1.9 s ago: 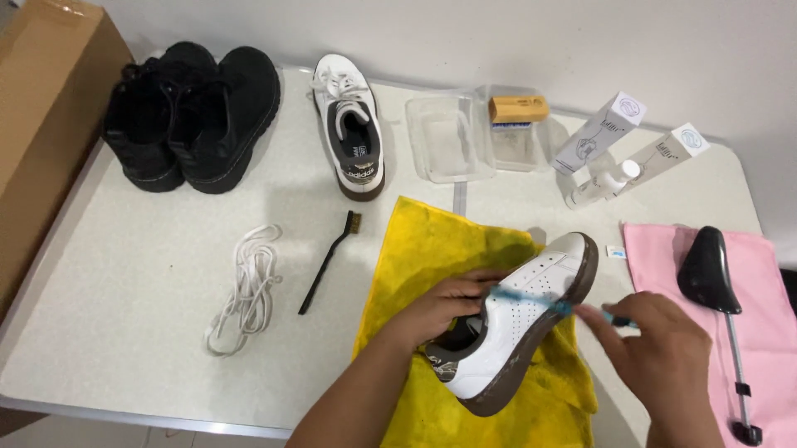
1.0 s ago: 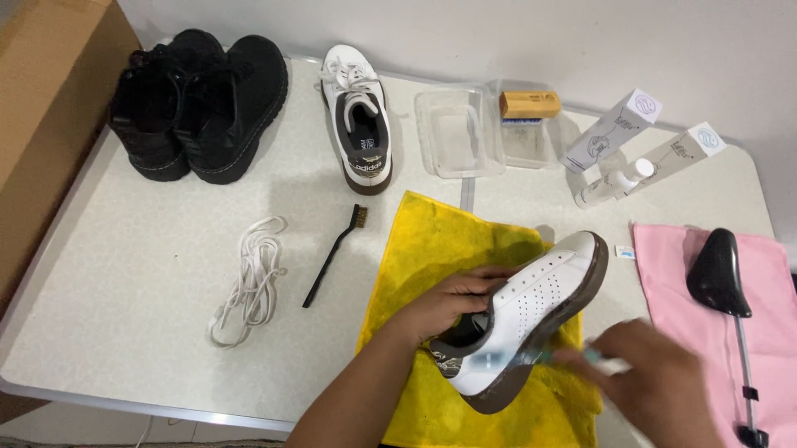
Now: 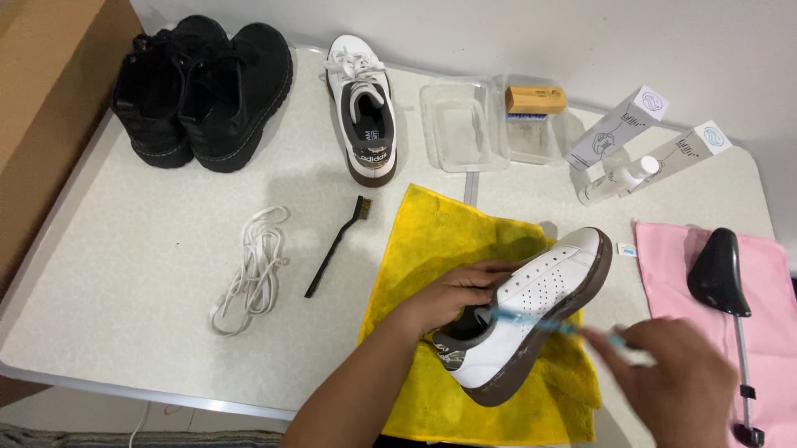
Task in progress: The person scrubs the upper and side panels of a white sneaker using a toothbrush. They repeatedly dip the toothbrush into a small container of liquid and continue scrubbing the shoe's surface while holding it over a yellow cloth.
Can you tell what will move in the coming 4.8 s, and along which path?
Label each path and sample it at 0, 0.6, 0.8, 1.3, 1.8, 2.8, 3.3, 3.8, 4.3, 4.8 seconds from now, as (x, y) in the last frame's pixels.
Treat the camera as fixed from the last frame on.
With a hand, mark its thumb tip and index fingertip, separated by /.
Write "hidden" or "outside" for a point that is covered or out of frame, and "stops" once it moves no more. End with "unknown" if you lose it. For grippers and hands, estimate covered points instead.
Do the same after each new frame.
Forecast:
white unlaced sneaker with brown sole: (523, 316) (523, 316) (523, 316) (523, 316) (522, 316) (518, 311) (515, 311) (513, 311) (512, 314) (505, 306)
blue toothbrush: (560, 327) (554, 321) (553, 314) (586, 289) (579, 293) (554, 372) (563, 365) (540, 365) (538, 359) (595, 333)
left hand: (497, 298)/(519, 278) (497, 300)/(521, 280) (497, 299)/(521, 279) (495, 297)/(516, 278) (497, 298)/(518, 280) (490, 283)/(512, 275) (490, 272)/(511, 270) (487, 272)/(507, 270) (489, 274)/(509, 277) (472, 266)/(485, 260)
right hand: (578, 336)/(616, 336) (567, 326)/(614, 330) (568, 314)/(616, 321) (603, 291)/(648, 302) (599, 294)/(641, 302) (578, 383)/(608, 376) (580, 377)/(605, 382) (555, 377)/(569, 373) (553, 361)/(570, 368) (611, 337)/(597, 355)

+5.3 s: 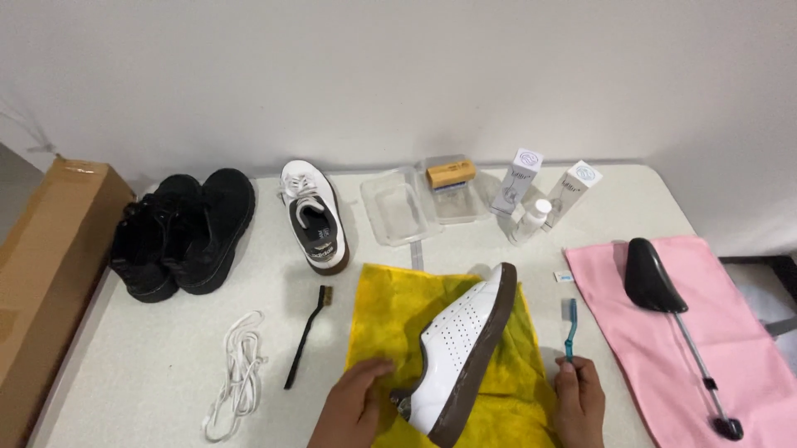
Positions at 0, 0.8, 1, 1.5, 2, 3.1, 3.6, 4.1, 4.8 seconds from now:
white unlaced sneaker with brown sole: (457, 355) (466, 351) (464, 357) (456, 331) (456, 328) (467, 349) stops
blue toothbrush: (569, 341) (563, 332) (557, 330) (433, 194) (430, 195) (532, 377) (519, 306) (515, 292) (510, 282)
left hand: (369, 396)/(393, 367) (470, 444)/(450, 429) (434, 445)/(443, 426) (419, 294)/(427, 270) (421, 293)/(427, 265) (426, 290)/(430, 258) (429, 295)/(429, 261) (428, 296)/(432, 260) (436, 309)/(433, 261)
right hand: (568, 362)/(559, 365) (564, 357)/(552, 359) (560, 358)/(561, 352) (467, 220)/(450, 205) (449, 210)/(443, 210) (559, 382)/(555, 381) (543, 309)/(545, 307) (545, 288)/(541, 292) (538, 274)/(535, 286)

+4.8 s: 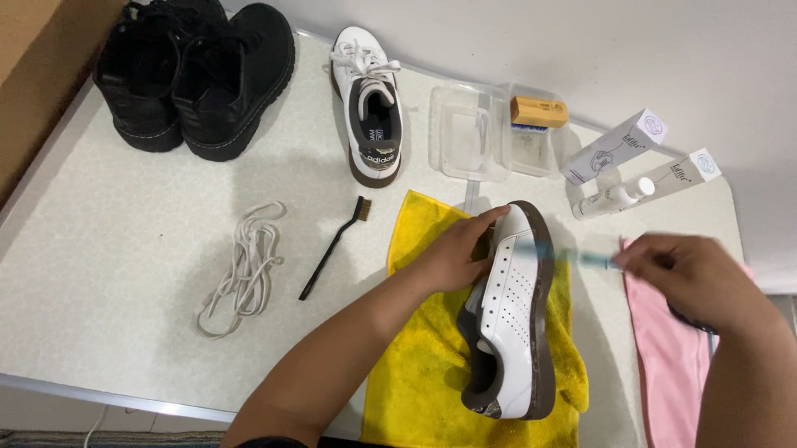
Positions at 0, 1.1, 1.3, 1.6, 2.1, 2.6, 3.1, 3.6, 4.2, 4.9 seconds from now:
blue toothbrush: (585, 258) (563, 265) (566, 256) (558, 284) (552, 308) (551, 328) (551, 335) (579, 304) (576, 385) (571, 374)
left hand: (494, 262)/(506, 208) (496, 260)/(506, 208) (494, 260)/(507, 207) (496, 269)/(508, 207) (492, 278)/(507, 206) stops
right hand: (628, 260)/(614, 271) (603, 265)/(599, 283) (610, 261)/(600, 270) (605, 285)/(595, 295) (587, 306)/(590, 320) (584, 329)/(591, 343) (588, 344)/(583, 338) (621, 314)/(618, 316) (616, 398)/(609, 392) (601, 387)/(599, 388)

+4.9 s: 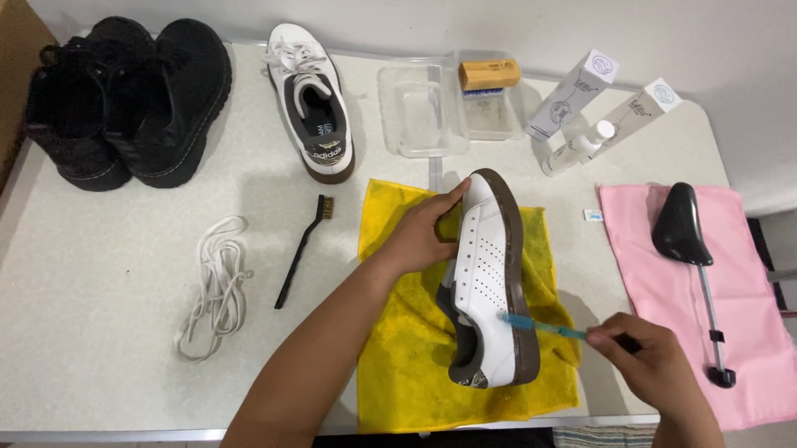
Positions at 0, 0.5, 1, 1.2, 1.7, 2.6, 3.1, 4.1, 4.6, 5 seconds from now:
blue toothbrush: (562, 331) (552, 301) (530, 284) (531, 291) (545, 276) (551, 303) (533, 320) (541, 289) (539, 278) (548, 292)
right hand: (592, 339)/(590, 341) (578, 308)/(577, 318) (561, 292)/(554, 293) (564, 298)/(561, 304) (575, 286)/(577, 290) (579, 315)/(584, 331) (559, 334)/(570, 351) (569, 307)/(578, 328) (563, 295)/(577, 315) (577, 311)/(591, 329)

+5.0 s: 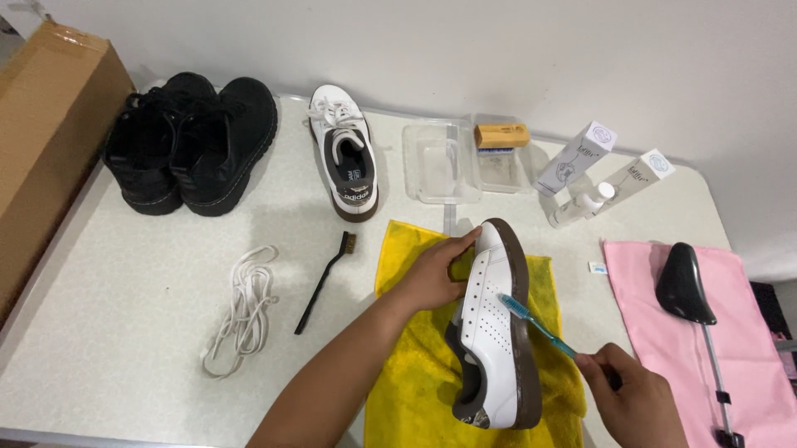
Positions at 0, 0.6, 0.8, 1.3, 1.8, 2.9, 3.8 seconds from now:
blue toothbrush: (553, 339) (559, 346) (527, 317) (598, 247) (474, 170) (554, 256) (544, 314)
left hand: (473, 288)/(480, 227) (471, 290)/(479, 227) (473, 287)/(480, 227) (479, 287)/(479, 226) (477, 286)/(476, 228) (475, 273)/(481, 249) (473, 286)/(481, 256)
right hand: (581, 360)/(595, 379) (588, 366)/(600, 381) (553, 336)/(561, 353) (618, 276)/(618, 285) (494, 176)/(492, 173) (584, 276)/(585, 268) (571, 311)/(575, 324)

